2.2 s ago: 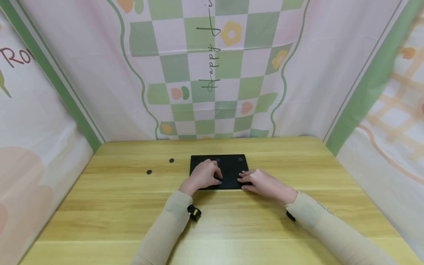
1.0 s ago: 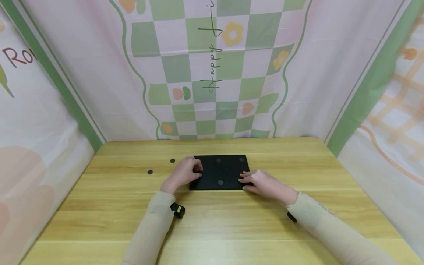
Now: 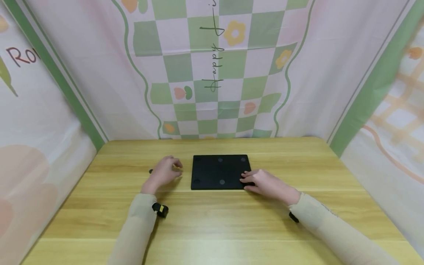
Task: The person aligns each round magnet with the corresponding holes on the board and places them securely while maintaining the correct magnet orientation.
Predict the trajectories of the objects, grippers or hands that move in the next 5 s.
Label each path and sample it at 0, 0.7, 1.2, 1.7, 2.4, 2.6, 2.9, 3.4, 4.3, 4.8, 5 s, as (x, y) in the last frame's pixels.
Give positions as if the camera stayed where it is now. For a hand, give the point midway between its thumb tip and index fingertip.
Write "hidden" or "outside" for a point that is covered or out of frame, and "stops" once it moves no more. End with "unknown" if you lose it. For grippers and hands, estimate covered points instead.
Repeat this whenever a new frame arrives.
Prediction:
left hand: (191, 171) (179, 171) (172, 171) (164, 171) (161, 171) (161, 171) (161, 171) (161, 172) (163, 170) (165, 171) (166, 171)

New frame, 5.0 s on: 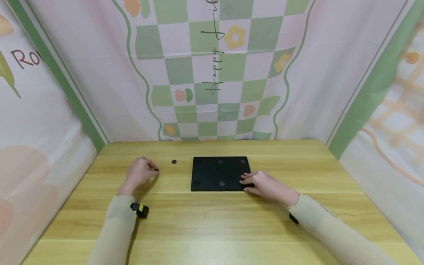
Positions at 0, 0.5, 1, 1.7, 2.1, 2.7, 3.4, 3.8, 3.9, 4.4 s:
round black magnet: (157, 170) (161, 170) (165, 171) (170, 172) (173, 171) (179, 173) (184, 176) (187, 177) (188, 176) (193, 178)
left hand: (166, 172) (171, 172) (175, 172) (180, 173) (182, 173) (189, 175) (194, 176) (198, 178) (198, 178) (202, 179)

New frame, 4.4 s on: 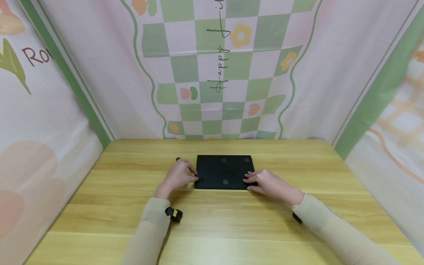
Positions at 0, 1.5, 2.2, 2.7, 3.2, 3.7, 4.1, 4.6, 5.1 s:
left hand: (206, 177) (211, 181) (210, 182) (211, 182) (209, 177) (201, 168) (196, 165) (192, 163) (190, 161)

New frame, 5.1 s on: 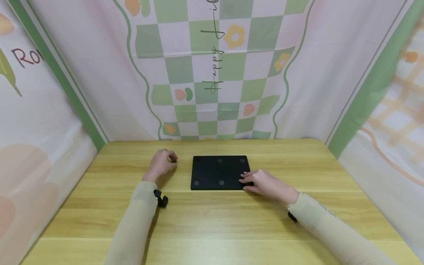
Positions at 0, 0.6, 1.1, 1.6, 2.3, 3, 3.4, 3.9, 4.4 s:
round black magnet: (174, 160) (174, 160) (174, 160) (175, 160) (175, 160) (178, 159) (180, 158) (184, 158) (188, 158)
left hand: (186, 163) (183, 160) (183, 161) (184, 161) (184, 162) (188, 160) (190, 160) (194, 160) (197, 160)

